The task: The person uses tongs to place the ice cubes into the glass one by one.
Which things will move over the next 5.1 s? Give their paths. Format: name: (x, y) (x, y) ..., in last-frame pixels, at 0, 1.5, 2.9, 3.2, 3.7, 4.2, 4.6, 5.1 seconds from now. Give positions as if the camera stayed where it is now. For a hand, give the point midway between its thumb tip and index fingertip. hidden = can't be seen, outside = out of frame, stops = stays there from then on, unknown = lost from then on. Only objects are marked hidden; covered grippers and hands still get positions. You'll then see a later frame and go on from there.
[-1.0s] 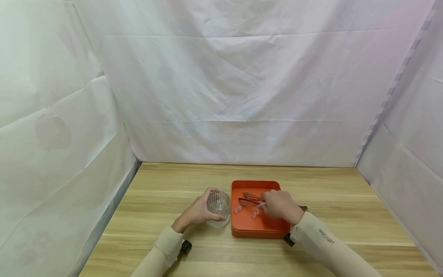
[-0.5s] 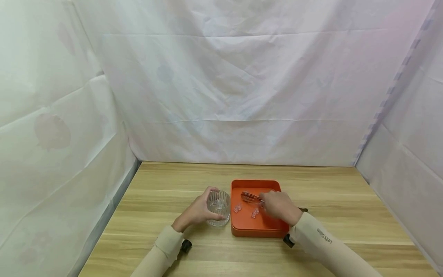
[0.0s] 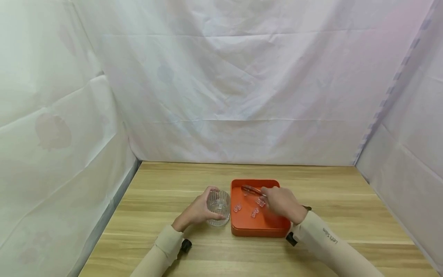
metal tongs: (273, 198) (271, 189) (251, 192) stops
clear ice cube: (246, 189) (241, 177) (218, 182) (217, 184) (216, 185) hidden hidden hidden
right hand: (263, 202) (262, 193) (240, 195) stops

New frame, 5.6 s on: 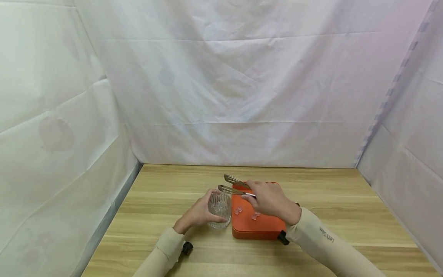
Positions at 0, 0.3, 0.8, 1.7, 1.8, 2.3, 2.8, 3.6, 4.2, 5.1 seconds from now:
metal tongs: (258, 194) (264, 193) (273, 198) (270, 204) (270, 204) (268, 204) (268, 207) (269, 206) (271, 202) (275, 195)
clear ice cube: (240, 209) (240, 209) (240, 209) (240, 209) (240, 209) (241, 203) (242, 201) (242, 201) (243, 193) (245, 183)
right hand: (243, 194) (252, 194) (261, 202) (260, 210) (261, 210) (259, 210) (259, 213) (260, 211) (262, 206) (265, 199)

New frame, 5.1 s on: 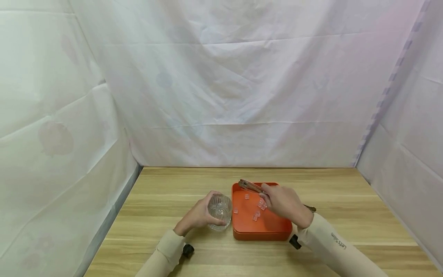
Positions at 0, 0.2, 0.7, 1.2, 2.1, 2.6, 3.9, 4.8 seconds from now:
metal tongs: (273, 195) (273, 194) (268, 191) (264, 190) (260, 189) (256, 192) (257, 193) (266, 191)
clear ice cube: (243, 183) (241, 181) (236, 179) (231, 178) (226, 179) (223, 182) hidden hidden
right hand: (264, 199) (263, 198) (259, 195) (254, 193) (249, 193) (245, 196) (245, 198) (254, 191)

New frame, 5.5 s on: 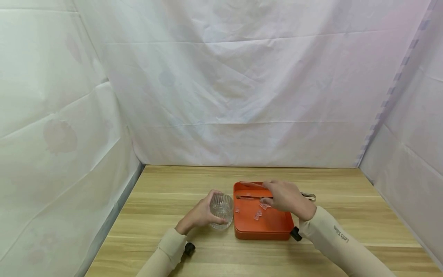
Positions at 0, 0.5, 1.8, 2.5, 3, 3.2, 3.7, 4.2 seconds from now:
metal tongs: (274, 193) (272, 197) (267, 203) (269, 207) (269, 206) (271, 204) (275, 200) (278, 195)
clear ice cube: (237, 211) (237, 211) (237, 211) (239, 210) (239, 209) (240, 207) (243, 200) (244, 194)
right hand: (262, 196) (261, 202) (258, 211) (259, 215) (261, 214) (263, 212) (266, 207) (267, 202)

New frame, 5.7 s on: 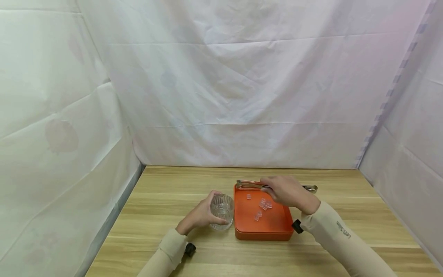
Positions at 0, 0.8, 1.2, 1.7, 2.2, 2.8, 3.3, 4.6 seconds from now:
metal tongs: (276, 186) (267, 185) (261, 185) (259, 186) (257, 187) (258, 187) (260, 187) (278, 188)
clear ice cube: (240, 185) (231, 183) (226, 185) (223, 186) (222, 188) hidden hidden hidden
right hand: (265, 193) (257, 191) (251, 192) (248, 193) (246, 194) (246, 193) (247, 190) (267, 192)

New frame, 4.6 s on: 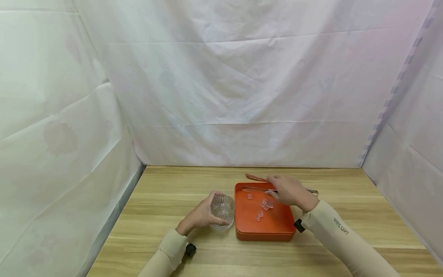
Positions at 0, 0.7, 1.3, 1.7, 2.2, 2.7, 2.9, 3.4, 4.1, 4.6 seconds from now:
metal tongs: (280, 188) (281, 192) (279, 195) (278, 195) (278, 197) (278, 197) (278, 194) (280, 191) (281, 189) (282, 188)
clear ice cube: (250, 196) (250, 196) (250, 196) (250, 196) (250, 194) (250, 194) (249, 190) (249, 185) (248, 180) (248, 178)
right hand: (268, 192) (270, 196) (268, 200) (267, 201) (268, 202) (267, 202) (268, 201) (268, 196) (270, 194) (270, 191)

